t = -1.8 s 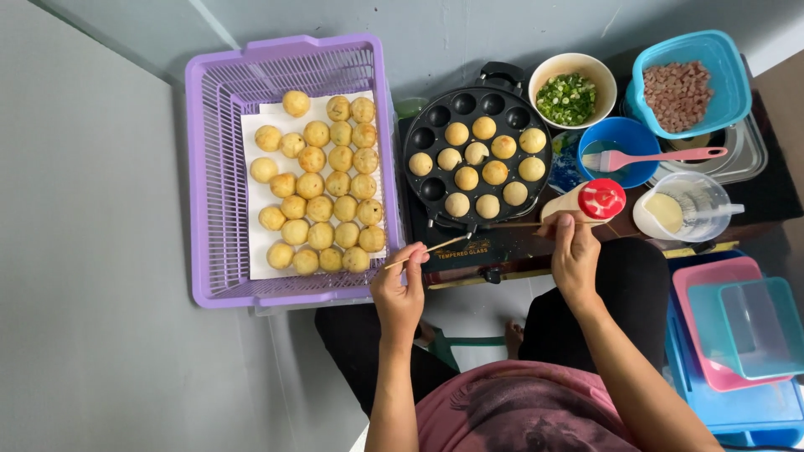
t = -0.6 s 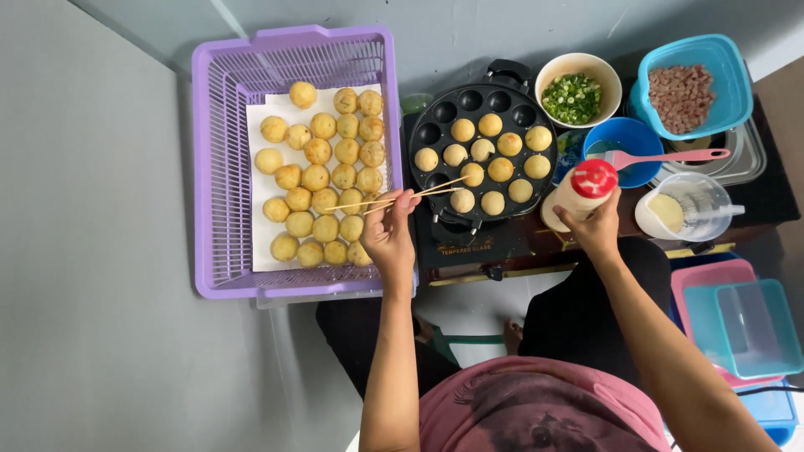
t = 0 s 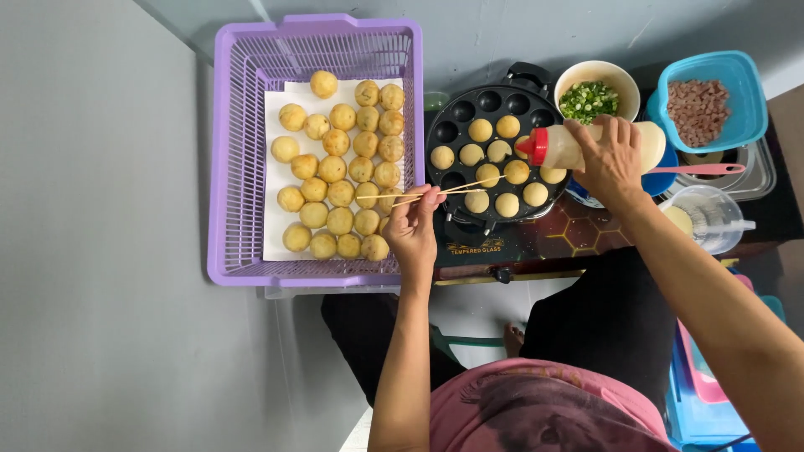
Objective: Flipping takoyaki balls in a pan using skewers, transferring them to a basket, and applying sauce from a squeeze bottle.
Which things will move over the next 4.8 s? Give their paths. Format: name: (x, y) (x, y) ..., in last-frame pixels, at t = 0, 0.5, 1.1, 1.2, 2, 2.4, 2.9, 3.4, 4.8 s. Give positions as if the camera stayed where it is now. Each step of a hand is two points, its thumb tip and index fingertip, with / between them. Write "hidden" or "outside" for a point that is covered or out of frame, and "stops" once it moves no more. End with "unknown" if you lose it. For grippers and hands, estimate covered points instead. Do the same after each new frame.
squeeze bottle with red cap: (593, 147) (583, 134) (580, 129) (579, 129) (578, 130) (569, 131) (551, 130) (552, 131) (596, 220)
thin wooden skewer: (421, 193) (418, 193) (417, 192) (417, 192) (416, 192) (413, 193) (402, 196) (403, 197) hidden
thin wooden skewer: (446, 191) (445, 189) (445, 188) (445, 188) (445, 188) (442, 186) (427, 185) (427, 186) hidden
left hand: (431, 192)/(430, 188) (429, 191)/(429, 186) (428, 191)/(428, 186) (428, 192)/(428, 185) (428, 192)/(428, 186) (425, 192)/(425, 186) (412, 192)/(409, 186) (413, 193)/(411, 187) (522, 176)/(516, 172)
right hand: (579, 173)/(568, 121) (580, 141)/(552, 119) (575, 126)/(546, 119) (576, 125)/(548, 119) (570, 124)/(545, 120) (567, 141)/(539, 115) (550, 142)/(518, 121) (549, 148)/(518, 122) (621, 219)/(664, 172)

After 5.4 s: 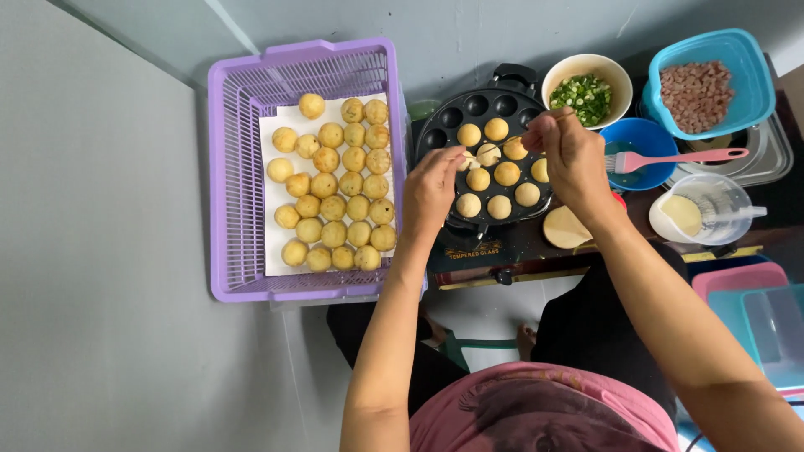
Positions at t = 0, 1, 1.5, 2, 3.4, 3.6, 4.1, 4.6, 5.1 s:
thin wooden skewer: (509, 142) (501, 150) (499, 146) (500, 144) (503, 133) (503, 126) (503, 135) stops
left hand: (462, 159)/(466, 153) (465, 164)/(463, 163) (457, 161)/(457, 160) (455, 155)/(454, 153) (440, 155)/(440, 155) (438, 155)/(440, 155) (431, 161)/(433, 156) (442, 152)/(443, 145) (437, 157)/(440, 154)
right hand: (545, 119)/(532, 131) (519, 128)/(515, 138) (517, 124)/(513, 133) (521, 124)/(515, 132) (520, 117)/(510, 126) (523, 111)/(513, 121) (526, 116)/(515, 126) (515, 115)/(510, 124) (517, 117)/(508, 126)

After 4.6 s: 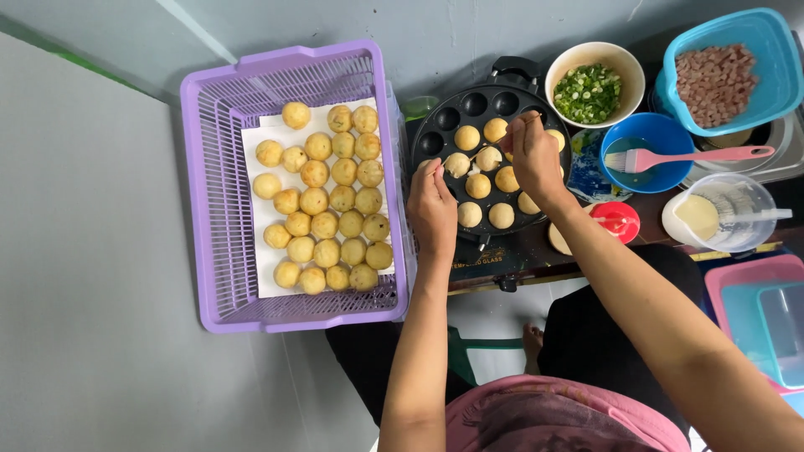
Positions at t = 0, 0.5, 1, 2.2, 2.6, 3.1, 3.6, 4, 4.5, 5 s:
thin wooden skewer: (438, 171) (436, 177) (434, 177) (456, 177) (455, 176) (453, 180) (458, 175) (452, 174) (460, 176) (464, 169)
thin wooden skewer: (501, 143) (501, 141) (504, 148) (520, 188) (520, 187) (515, 182) (518, 180) (521, 183) (530, 186) (532, 185)
left hand: (438, 167)/(439, 159) (434, 174)/(436, 170) (434, 173)/(436, 168) (454, 174)/(454, 169) (451, 172)/(453, 166) (447, 174)/(448, 171) (452, 169)/(454, 164) (447, 171)/(449, 167) (453, 170)/(455, 167) (463, 168)/(464, 163)
right hand: (518, 122)/(512, 131) (519, 126)/(510, 134) (531, 124)/(519, 133) (538, 191)/(527, 189) (536, 187)/(524, 187) (535, 180)/(523, 181) (543, 180)/(529, 180) (544, 184)/(532, 182) stops

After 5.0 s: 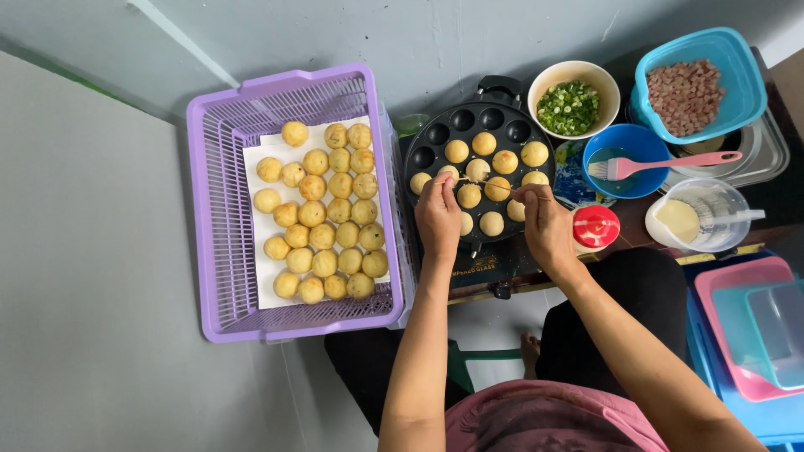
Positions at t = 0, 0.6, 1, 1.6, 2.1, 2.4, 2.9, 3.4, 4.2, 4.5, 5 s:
thin wooden skewer: (452, 178) (459, 179) (448, 183) (456, 183) (471, 181) (473, 180) (453, 186) (449, 182) (438, 182) (440, 178) (438, 191)
thin wooden skewer: (516, 191) (506, 186) (499, 187) (508, 182) (506, 175) (505, 168) (519, 153) (515, 154) (518, 154) (511, 157) (513, 190)
left hand: (452, 177)/(452, 173) (455, 177)/(456, 173) (445, 181)/(447, 175) (451, 178)/(452, 175) (468, 175)/(468, 170) (473, 178)/(473, 172) (448, 185)/(449, 181) (445, 177)/(445, 172) (440, 177)/(441, 172) (443, 174)/(445, 169) (432, 189)/(435, 184)
right hand: (529, 192)/(520, 191) (517, 185)/(509, 185) (503, 187)/(500, 188) (529, 175)/(523, 179) (521, 169)/(516, 174) (521, 164)/(513, 169) (541, 147)/(532, 151) (543, 139)/(531, 147) (547, 143)/(534, 148) (540, 146)/(527, 152) (530, 192)/(518, 191)

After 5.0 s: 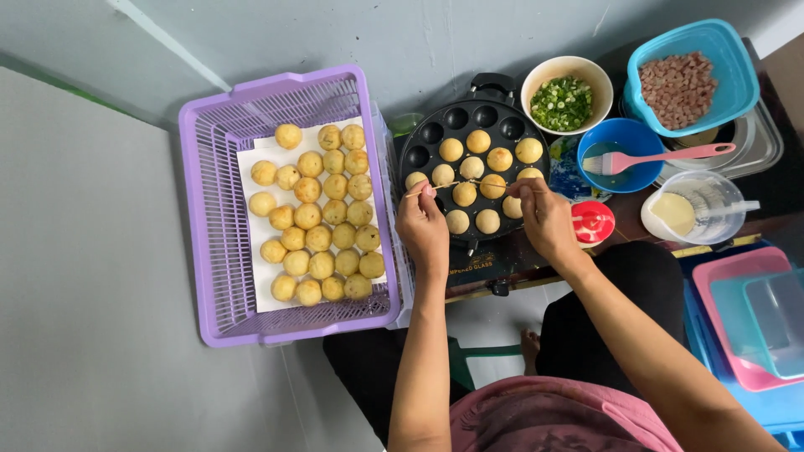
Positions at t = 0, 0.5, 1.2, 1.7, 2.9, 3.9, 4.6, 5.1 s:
thin wooden skewer: (431, 190) (428, 200) (431, 205) (432, 204) (431, 204) (427, 207) (440, 204) (428, 210)
thin wooden skewer: (505, 187) (504, 205) (488, 227) (489, 217) (494, 211) (484, 213) (480, 215) (499, 211)
left hand: (424, 188)/(427, 183) (419, 200)/(421, 194) (427, 204)/(430, 199) (429, 203)/(431, 197) (427, 203)/(430, 197) (422, 207)/(423, 201) (433, 203)/(436, 196) (413, 218)/(414, 211)
right hand: (522, 188)/(511, 188) (526, 217)/(515, 212) (502, 245)/(494, 239) (497, 232)/(492, 225) (506, 232)/(499, 223) (500, 242)/(489, 225) (497, 246)/(487, 228) (526, 234)/(511, 220)

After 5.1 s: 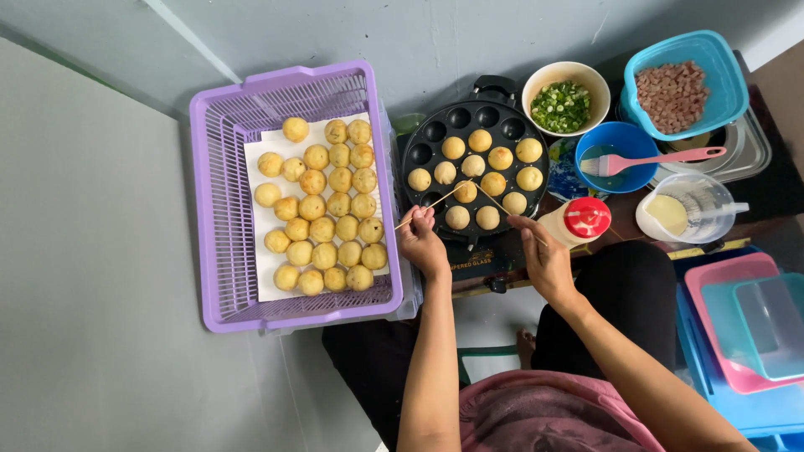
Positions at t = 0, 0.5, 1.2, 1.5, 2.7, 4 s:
thin wooden skewer: (431, 206) (429, 211) (441, 220) (445, 222) (413, 197) (418, 202)
thin wooden skewer: (500, 206) (505, 205) (505, 209) (506, 211) (504, 211) (524, 204)
left hand: (416, 213)/(416, 207) (408, 224)/(409, 216) (417, 225)/(419, 219) (431, 220)/(434, 213) (403, 199)/(408, 192) (411, 200)/(414, 194)
right hand: (526, 229)/(511, 215) (538, 220)/(517, 208) (542, 219)/(522, 209) (543, 220)/(523, 210) (532, 214)/(510, 210) (537, 202)/(523, 201)

